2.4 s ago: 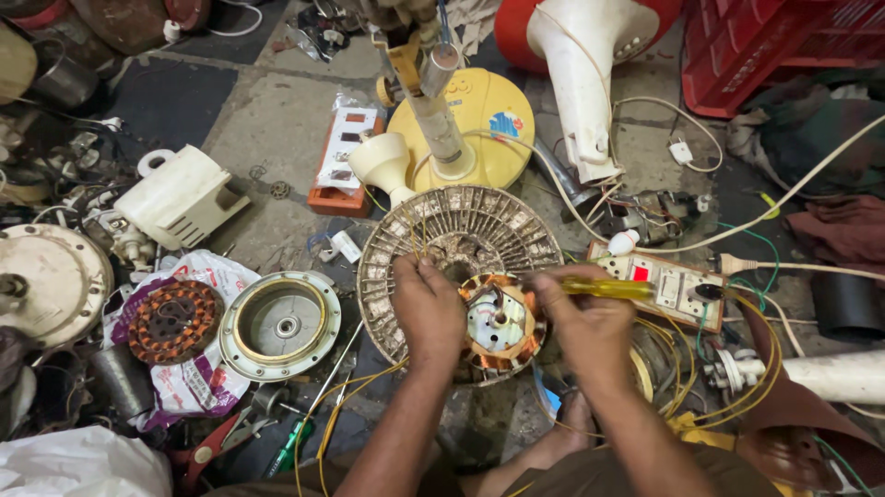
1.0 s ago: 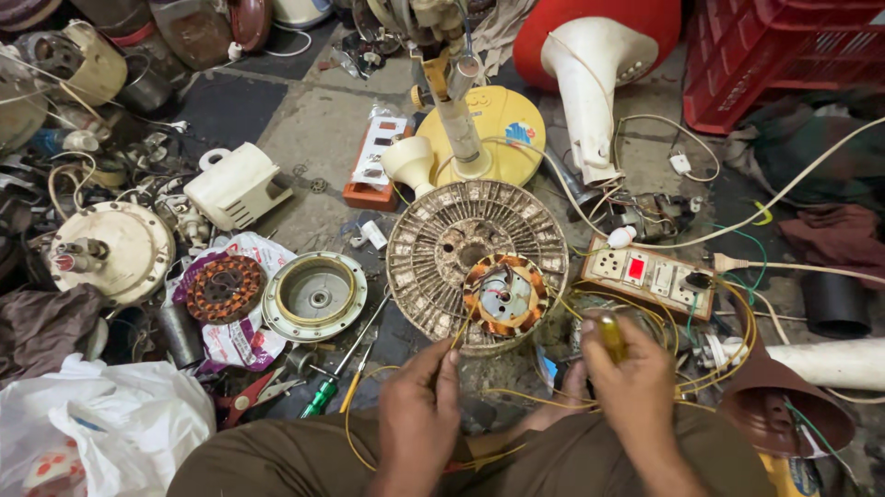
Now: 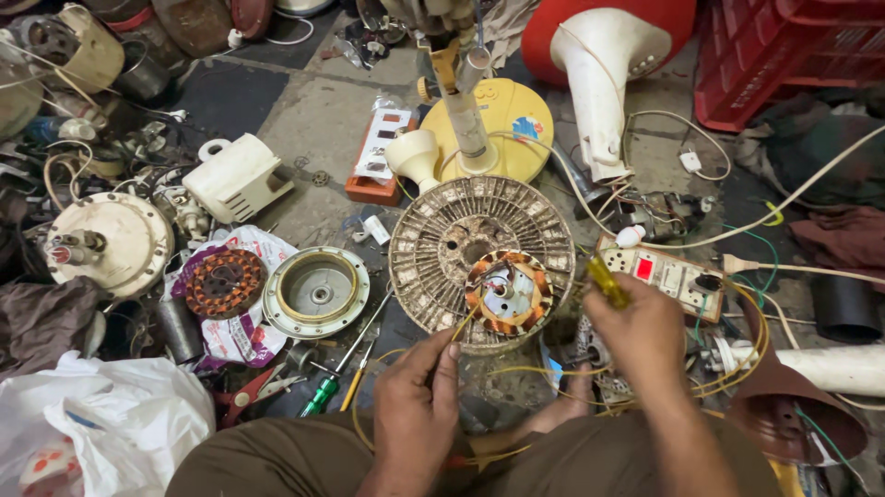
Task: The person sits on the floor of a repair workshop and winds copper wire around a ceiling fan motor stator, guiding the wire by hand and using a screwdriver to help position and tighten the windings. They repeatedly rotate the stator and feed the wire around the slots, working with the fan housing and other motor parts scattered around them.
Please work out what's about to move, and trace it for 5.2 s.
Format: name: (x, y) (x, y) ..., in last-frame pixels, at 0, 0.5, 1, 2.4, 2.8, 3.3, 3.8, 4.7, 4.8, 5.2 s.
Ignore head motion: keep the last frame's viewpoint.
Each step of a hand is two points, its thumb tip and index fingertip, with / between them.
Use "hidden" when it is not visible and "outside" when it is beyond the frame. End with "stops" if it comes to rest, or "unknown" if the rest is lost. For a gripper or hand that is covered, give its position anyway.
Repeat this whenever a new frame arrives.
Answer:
yellow-handled screwdriver: (604, 282) (611, 257) (617, 262) (628, 264) (632, 265) (632, 266) (635, 264) (639, 268) (638, 269) (705, 291)
long yellow wire: (523, 370) (519, 347) stops
left hand: (452, 351)/(452, 334) (454, 348)/(456, 334) (445, 352)/(447, 336) (434, 346)/(437, 335) (425, 345)/(430, 335) (429, 350)/(430, 338) (417, 359)/(419, 344) (421, 356)/(424, 342) (418, 356)/(421, 341) (372, 346)/(384, 347)
right hand: (592, 293)/(603, 281) (595, 272)/(607, 258) (598, 274)/(603, 262) (605, 284)/(606, 272) (608, 282)/(609, 270) (610, 286)/(609, 272) (612, 285)/(612, 272) (614, 286)/(611, 271) (613, 286)/(611, 271) (660, 273)/(664, 273)

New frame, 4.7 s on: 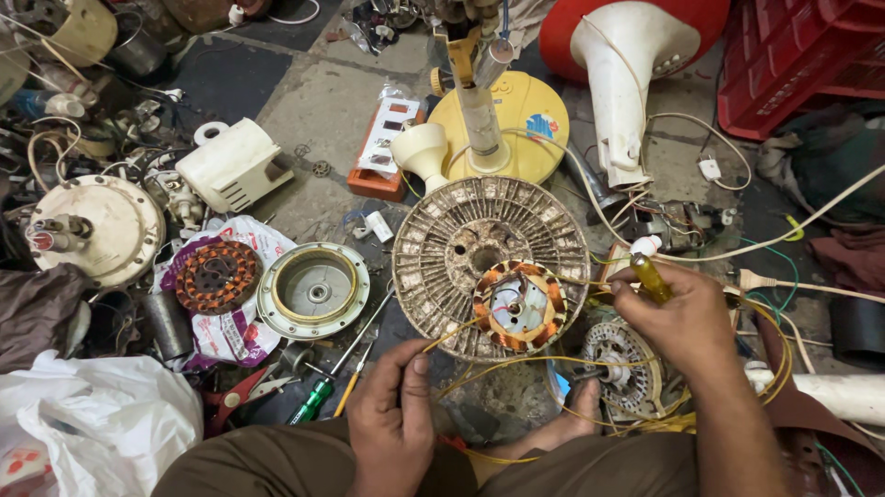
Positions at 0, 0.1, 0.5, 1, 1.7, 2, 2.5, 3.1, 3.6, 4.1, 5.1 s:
copper-wound fan stator with shaft: (520, 305) (520, 305) (520, 305) (520, 305) (529, 315) stops
yellow-handled screwdriver: (649, 277) (647, 278) (719, 307) (501, 436) (661, 257) (636, 257) (634, 259) (619, 265) (630, 270) (629, 279) (634, 284)
long yellow wire: (523, 359) (522, 359) (521, 360) (398, 352) (399, 374) stops
left hand: (420, 360)/(424, 346) (417, 361)/(421, 345) (370, 349)/(381, 350) (454, 362)/(474, 366) (465, 260)/(468, 259) stops
right hand: (621, 294)/(619, 279) (621, 294)/(619, 279) (673, 286)/(677, 285) (475, 402)/(486, 384) (648, 230)/(602, 253) (583, 258)/(582, 259) (577, 267)/(579, 270) (561, 268)/(566, 272) (576, 267)/(584, 277) (567, 270)/(577, 276) (574, 277)/(582, 279)

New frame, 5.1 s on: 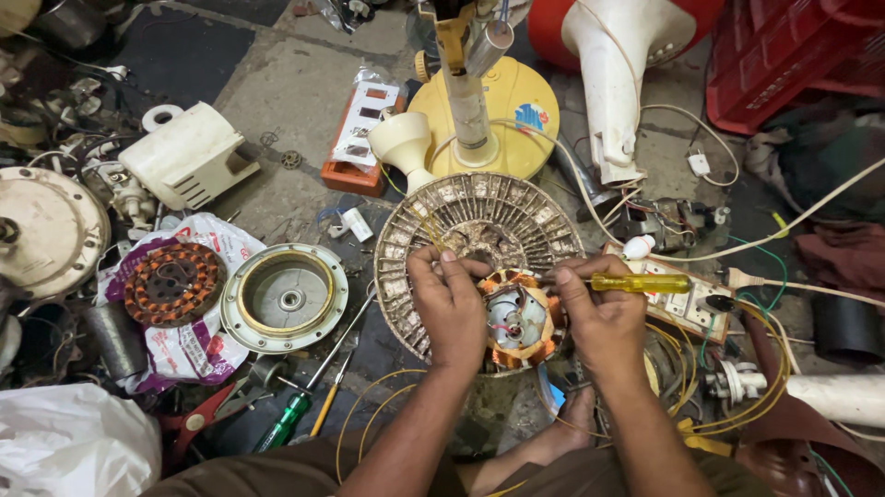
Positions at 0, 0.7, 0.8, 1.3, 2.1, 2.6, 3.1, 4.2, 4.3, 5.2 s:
yellow-handled screwdriver: (622, 283) (621, 286) (615, 285) (624, 287) (629, 281) (656, 329) (591, 369) (618, 294) stops
long yellow wire: (383, 377) (384, 378) (382, 378) (384, 378) (384, 377) (367, 273) (359, 442) (517, 453) (516, 453) (510, 453)
left hand: (451, 254)/(451, 255) (452, 254)/(452, 255) (451, 254)/(451, 255) (453, 254)/(452, 253) (456, 252)/(455, 252) (390, 303)/(402, 302) (443, 359)/(453, 357) (449, 356)/(448, 350) (449, 357)/(448, 351) (438, 351)/(435, 342)
right hand: (561, 275)/(569, 278) (558, 278)/(568, 278) (552, 278)/(563, 279) (561, 276)/(571, 278) (570, 269)/(578, 275) (602, 332)/(589, 310) (561, 355)/(560, 347) (590, 300)/(598, 293) (591, 300)/(598, 291) (589, 302)/(592, 299)

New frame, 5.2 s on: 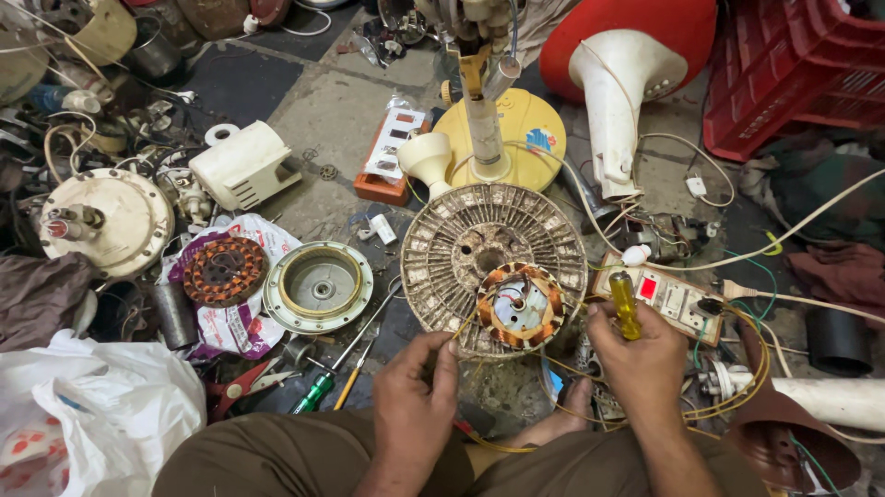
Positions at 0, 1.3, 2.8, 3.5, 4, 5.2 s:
copper-wound fan stator with shaft: (520, 305) (520, 305) (521, 314) (500, 316) (524, 321) (523, 311)
yellow-handled screwdriver: (625, 306) (571, 386) (607, 377) (563, 397) (578, 400) (606, 375)
long yellow wire: (514, 447) (498, 466) (499, 453) (496, 454) (505, 453) (520, 455)
left hand: (450, 346)/(448, 339) (461, 359)/(469, 361) (447, 280)/(460, 284) (402, 298)/(415, 301) (445, 296)/(454, 298) (447, 296)/(456, 298)
right hand: (593, 311)/(597, 309) (539, 365)/(540, 364) (542, 328)/(572, 310) (505, 350)/(537, 328) (548, 350)/(572, 326) (547, 334)/(562, 335)

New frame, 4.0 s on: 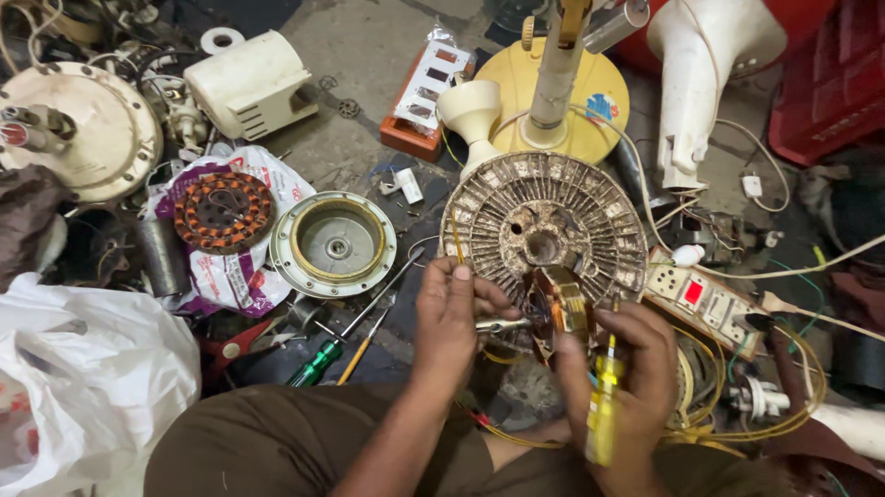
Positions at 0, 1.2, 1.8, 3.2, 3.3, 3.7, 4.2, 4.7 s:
yellow-handled screwdriver: (603, 400) (637, 379) (658, 386) (697, 340) (690, 340) (674, 353) (786, 311) (665, 378)
right hand: (574, 342)/(608, 323) (577, 326)/(594, 330) (590, 328)/(607, 332) (728, 303)/(684, 312) (720, 303)/(683, 316) (709, 301)/(664, 311) (712, 344)/(692, 300) (595, 325)/(606, 320)

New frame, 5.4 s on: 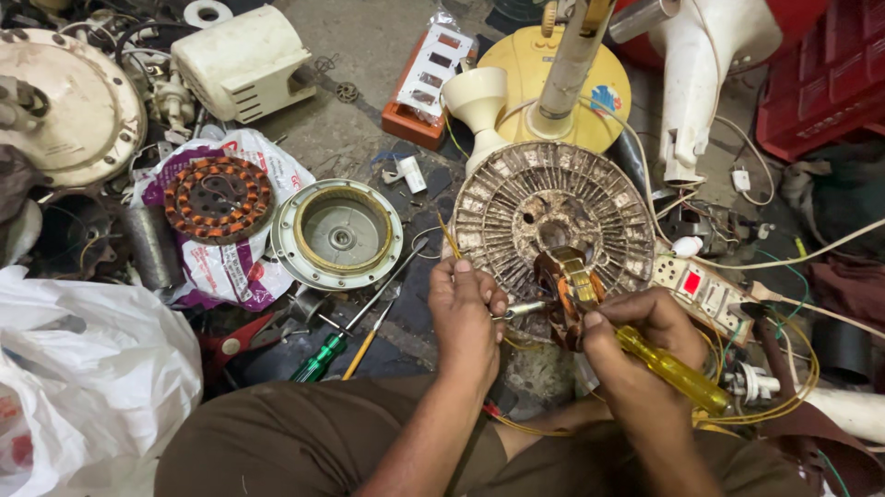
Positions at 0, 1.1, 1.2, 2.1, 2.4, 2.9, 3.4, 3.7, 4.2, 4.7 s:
copper-wound fan stator with shaft: (570, 294) (566, 292) (565, 293) (566, 297) (566, 298) (559, 303) (581, 269) (568, 259) (578, 247) (579, 252)
yellow-handled screwdriver: (661, 362) (652, 361) (661, 367) (669, 366) (662, 371) (662, 370) (611, 326) (585, 324) (605, 319) (607, 403)
left hand: (464, 260)/(472, 265) (461, 258)/(468, 265) (462, 261)/(469, 266) (465, 260)/(472, 263) (464, 261)/(471, 266) (456, 258)/(463, 266) (476, 242)/(485, 244) (410, 263)/(419, 272) (406, 292)/(417, 298) (477, 320)/(481, 325)
right hand: (595, 324)/(611, 322) (584, 323)/(601, 324) (587, 322)/(606, 324) (593, 325)/(611, 325) (589, 326)/(609, 328) (619, 305)/(623, 292) (575, 309)/(618, 282) (562, 301)/(600, 280) (586, 300)/(621, 280) (568, 361)/(562, 336)

